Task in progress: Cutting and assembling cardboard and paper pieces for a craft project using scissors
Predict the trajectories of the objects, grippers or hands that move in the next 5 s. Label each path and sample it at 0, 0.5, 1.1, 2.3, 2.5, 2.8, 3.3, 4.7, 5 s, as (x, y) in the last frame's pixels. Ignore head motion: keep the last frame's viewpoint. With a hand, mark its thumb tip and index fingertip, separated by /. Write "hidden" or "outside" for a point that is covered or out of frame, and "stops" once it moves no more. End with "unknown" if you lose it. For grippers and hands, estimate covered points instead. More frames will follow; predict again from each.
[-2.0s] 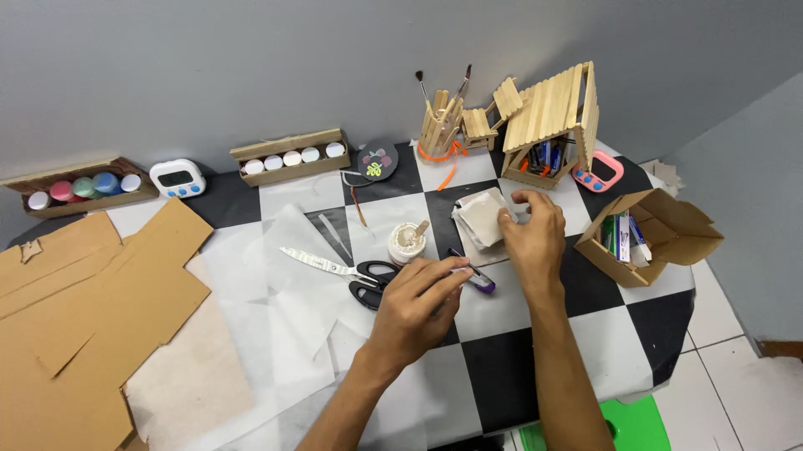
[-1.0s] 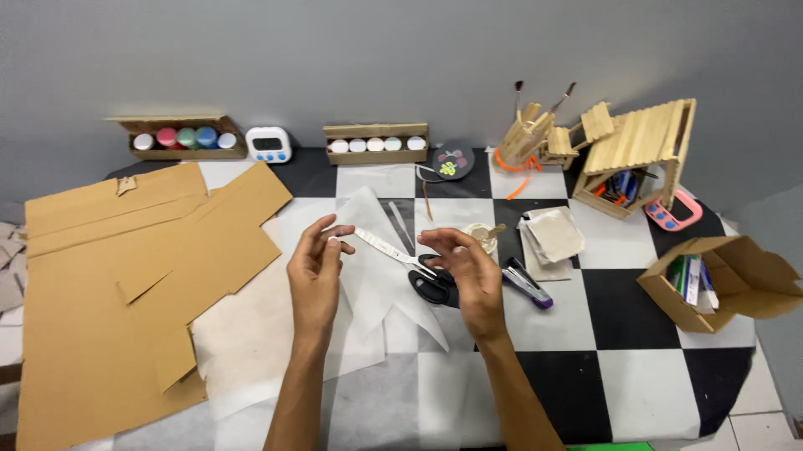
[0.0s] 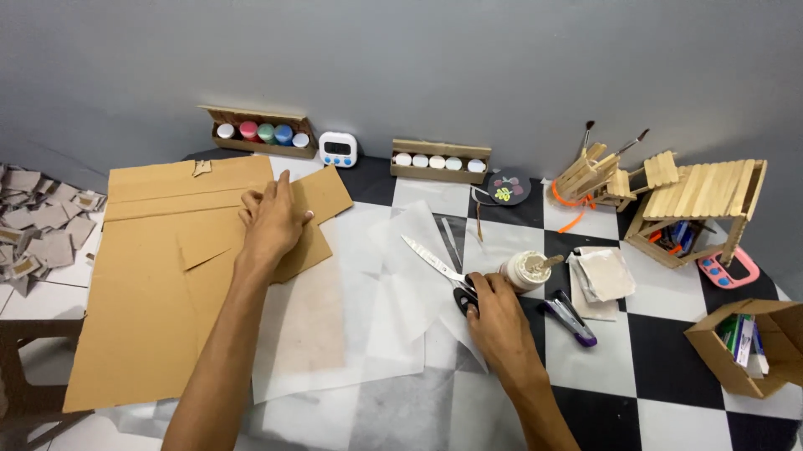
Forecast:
black-handled scissors: (454, 276) (459, 274) (465, 268) (469, 284) (470, 283) (469, 286) (468, 288) (468, 284) (473, 281)
notched cardboard sheet: (251, 244) (261, 239) (297, 239) (360, 261) (361, 260) (361, 265) (360, 270) (366, 280) (369, 284)
left hand: (308, 217)/(288, 173) (305, 204)/(283, 157) (291, 166)/(296, 162) (406, 185)/(414, 145) (407, 186)/(415, 145) (407, 189)/(414, 147) (402, 196)/(409, 147) (418, 213)/(426, 166) (420, 217)/(430, 172)
right hand: (473, 309)/(471, 277) (472, 303)/(479, 274) (480, 295)/(492, 262) (462, 323)/(468, 254) (465, 320)/(469, 255) (464, 312)/(467, 263) (459, 311)/(474, 278) (460, 298)/(483, 285) (465, 296)/(487, 282)

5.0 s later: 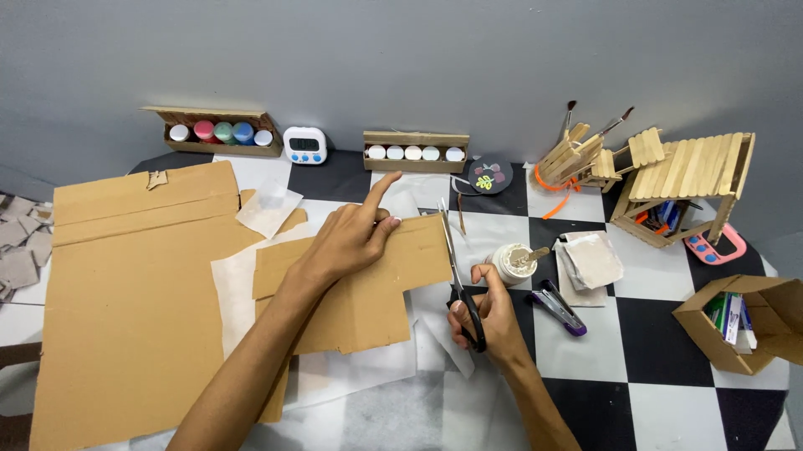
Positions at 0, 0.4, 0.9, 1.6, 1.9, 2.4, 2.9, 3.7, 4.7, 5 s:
black-handled scissors: (457, 278) (463, 278) (460, 282) (437, 301) (435, 306) (437, 307) (436, 309) (435, 306) (434, 297) (432, 308)
notched cardboard sheet: (348, 292) (352, 296) (352, 296) (339, 278) (347, 287) (353, 287) (353, 288) (359, 291) (357, 296) (350, 277)
left hand: (393, 222)/(400, 172) (403, 229)/(411, 181) (401, 228)/(408, 179) (371, 191)/(366, 165) (381, 195)/(379, 171) (372, 192)/(379, 165) (378, 192)/(388, 167) (391, 191)/(397, 180) (394, 197)/(396, 179) (380, 173)/(380, 154)
right hand: (447, 301)/(469, 283) (455, 295)/(474, 278) (449, 298)/(471, 279) (429, 340)/(445, 294) (426, 334)/(438, 292) (431, 333)/(441, 298) (427, 337)/(447, 305) (423, 326)/(454, 307) (422, 320)/(447, 298) (440, 354)/(428, 300)

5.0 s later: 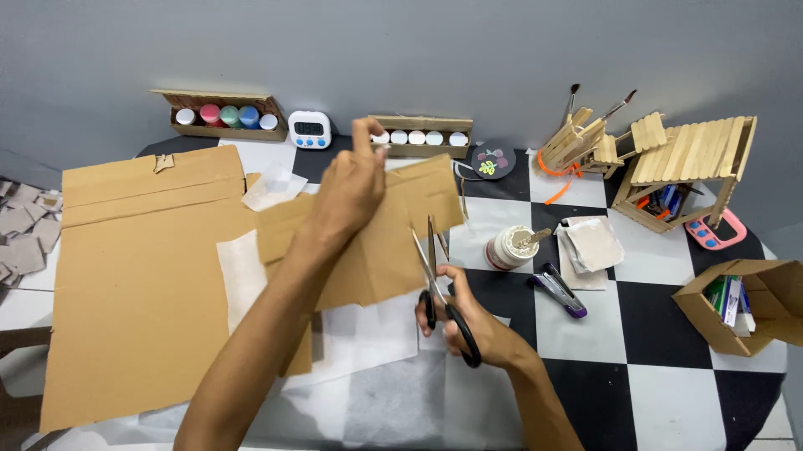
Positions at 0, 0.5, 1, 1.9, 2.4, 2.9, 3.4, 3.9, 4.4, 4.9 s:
black-handled scissors: (434, 286) (447, 295) (440, 273) (440, 264) (443, 251) (451, 243) (476, 239) (534, 220) (487, 236) (467, 254)
notched cardboard sheet: (354, 251) (346, 243) (361, 276) (365, 274) (365, 272) (321, 231) (313, 231) stops
small cardboard rectangle: hidden hidden hidden (432, 223) (432, 223) (432, 223) (435, 212) (459, 230) (424, 199) (422, 195)
left hand: (383, 152)/(383, 134) (365, 130)/(365, 121) (400, 174)/(403, 155) (403, 174)/(401, 163) (407, 180)/(404, 171) (399, 185)/(395, 160) (427, 213)/(421, 198) (454, 215)/(426, 127) (423, 208)/(394, 143) (425, 199)/(376, 145)
right hand: (441, 328)/(430, 279) (454, 342)/(452, 299) (438, 295)/(442, 273) (427, 284)/(453, 264) (436, 267)/(456, 252) (439, 267)/(465, 249) (456, 269)/(478, 247) (478, 238)/(519, 219) (460, 296)/(472, 240) (449, 307)/(447, 264)

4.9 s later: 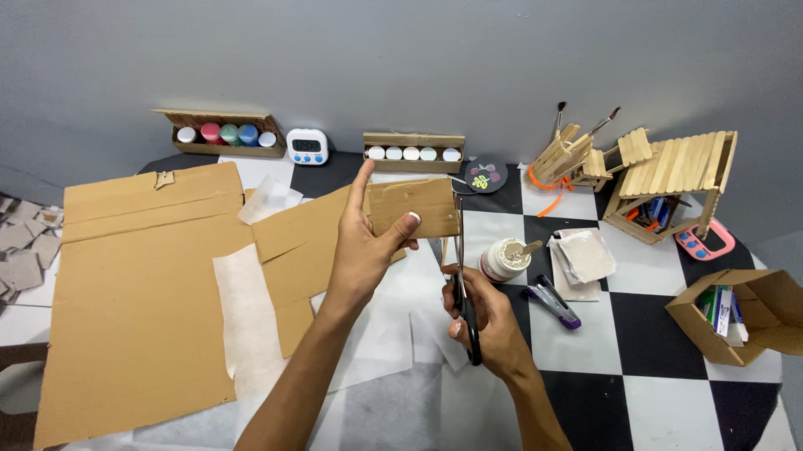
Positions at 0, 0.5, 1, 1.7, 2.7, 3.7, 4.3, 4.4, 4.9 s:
black-handled scissors: (460, 266) (462, 268) (460, 272) (460, 278) (464, 276) (526, 237) (496, 240) (482, 246) (468, 282)
small cardboard rectangle: (413, 208) (422, 216) (421, 219) (422, 228) (416, 236) (449, 250) (418, 274) (406, 267) (403, 265)
left hand: (418, 212)/(371, 160) (429, 221)/(382, 166) (430, 224)/(381, 173) (430, 237)/(377, 186) (426, 245)/(365, 200) (403, 235)/(392, 207) (407, 233)/(377, 196) (387, 227)/(354, 192) (383, 225)/(351, 191)
right hand: (443, 318)/(442, 275) (451, 310)/(440, 283) (447, 307)/(444, 287) (446, 301)/(469, 285) (445, 294)/(474, 283) (479, 257)/(520, 240) (462, 284)/(485, 254) (467, 293)/(472, 267) (463, 304)/(467, 296)

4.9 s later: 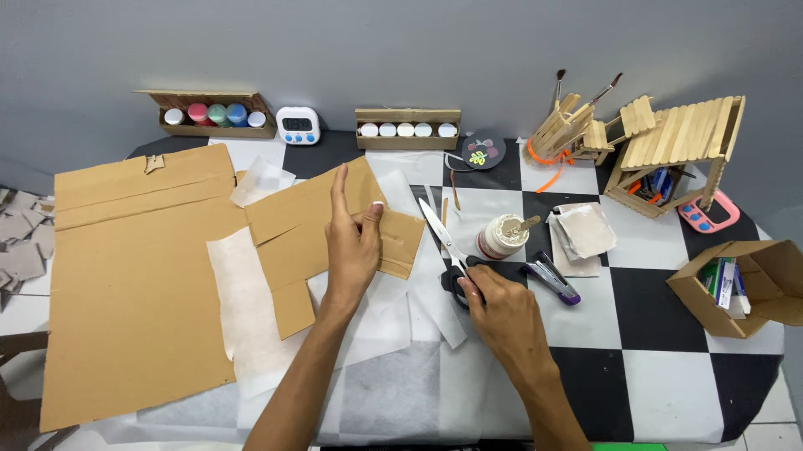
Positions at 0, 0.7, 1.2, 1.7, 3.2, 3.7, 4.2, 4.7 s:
black-handled scissors: (455, 256) (430, 276) stops
small cardboard rectangle: (393, 242) (322, 219) (306, 217) (362, 224) (433, 271) (480, 286) (491, 285) (463, 274)
thin white paper sheet with cut edges: (424, 282) (400, 255) (423, 233) (406, 272) (425, 234) (431, 269) (413, 241) (406, 219)
left hand: (375, 204)/(342, 169) (290, 194)/(259, 168) (275, 190)/(248, 167) (333, 186)/(306, 149) (379, 244)/(402, 191) (427, 230)/(384, 153) (414, 164)/(376, 110) (398, 155)/(354, 95)
right hand: (459, 282)/(463, 274) (401, 289)/(385, 268) (471, 211)/(459, 209) (440, 233)/(433, 207) (434, 268)/(437, 256) (485, 263)/(474, 249) (500, 272)/(481, 241) (468, 267)/(464, 262)

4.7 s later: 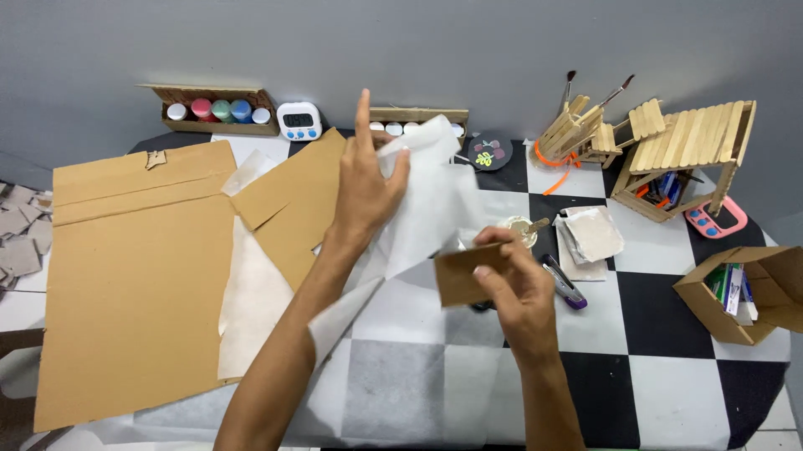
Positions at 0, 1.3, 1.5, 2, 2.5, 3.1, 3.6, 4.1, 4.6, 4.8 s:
notched cardboard sheet: (301, 207) (342, 213) (353, 217) (317, 220) (220, 261) stops
small cardboard rectangle: (472, 276) (482, 261) (487, 258) (481, 250) (435, 240) (430, 226) (419, 226) (414, 230) (446, 234) (451, 236)
thin white paper sheet with cut edges: (414, 219) (450, 211) (459, 207) (453, 195) (407, 186) (428, 178) (433, 259) stops
white glue jar with wooden stick: (518, 233) (518, 233) (518, 233) (518, 233) (518, 233) (518, 233) (522, 239) (569, 219) stops
left hand: (406, 154)/(364, 92) (357, 202)/(304, 140) (354, 190)/(308, 128) (293, 164)/(272, 136) (169, 207)/(150, 173) (417, 224)/(396, 169) (404, 221)/(394, 185) (408, 220)/(398, 187) (438, 223)/(431, 189) (437, 231)/(428, 191)
right hand: (478, 269)/(473, 263) (489, 252)/(488, 242) (495, 251)/(493, 241) (490, 238)/(490, 229) (445, 228)/(446, 224) (442, 220)/(441, 206) (494, 255)/(571, 209) (540, 226)/(619, 186) (463, 250)/(501, 203) (458, 242)/(484, 203)

